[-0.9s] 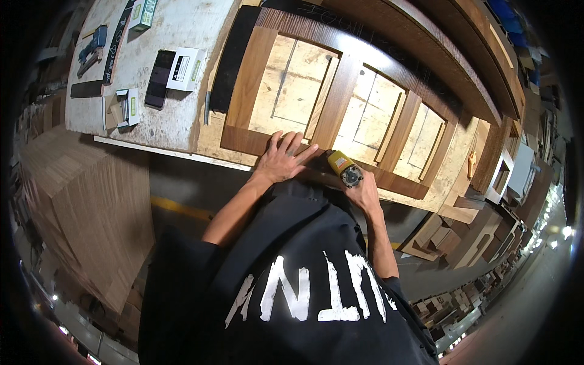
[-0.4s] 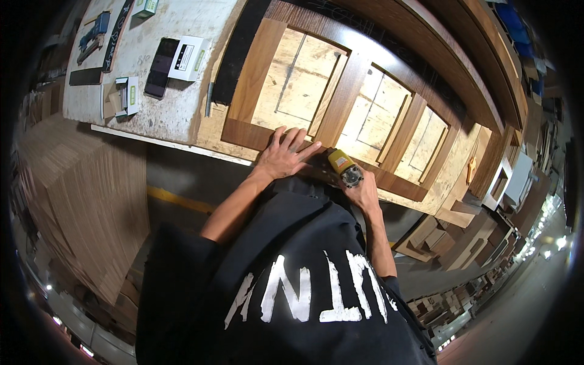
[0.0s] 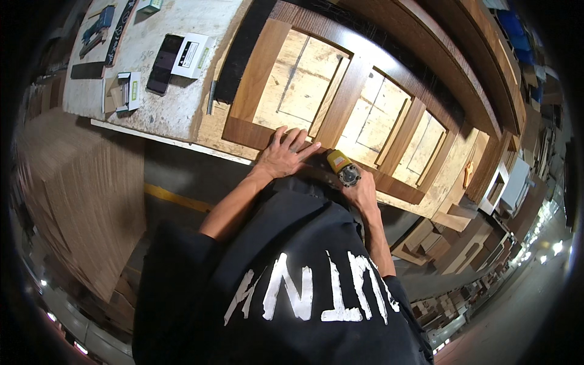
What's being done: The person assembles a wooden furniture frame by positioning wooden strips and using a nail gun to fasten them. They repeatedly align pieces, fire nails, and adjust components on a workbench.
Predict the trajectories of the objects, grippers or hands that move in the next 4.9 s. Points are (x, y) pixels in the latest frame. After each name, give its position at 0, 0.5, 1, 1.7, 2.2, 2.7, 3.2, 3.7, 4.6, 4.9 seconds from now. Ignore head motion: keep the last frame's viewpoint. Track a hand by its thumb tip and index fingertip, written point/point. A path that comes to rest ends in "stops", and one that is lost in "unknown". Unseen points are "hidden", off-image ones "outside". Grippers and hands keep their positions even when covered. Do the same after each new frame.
yellow pneumatic nail gun: (342, 167) (338, 163) (336, 166) (289, 134) (283, 134) (277, 143) (276, 143) (284, 143) (276, 135) (299, 140)
left hand: (307, 165)/(319, 143) (302, 152)/(316, 138) (303, 157)/(311, 133) (249, 144)/(235, 113) stops
right hand: (339, 179)/(345, 165) (332, 175)/(338, 158) (334, 179)/(340, 163) (291, 153)/(296, 138) (285, 152)/(287, 131) (274, 162)/(281, 137) (272, 158)/(279, 137) (282, 157)/(286, 139) (277, 157)/(281, 133) (300, 160)/(301, 136)

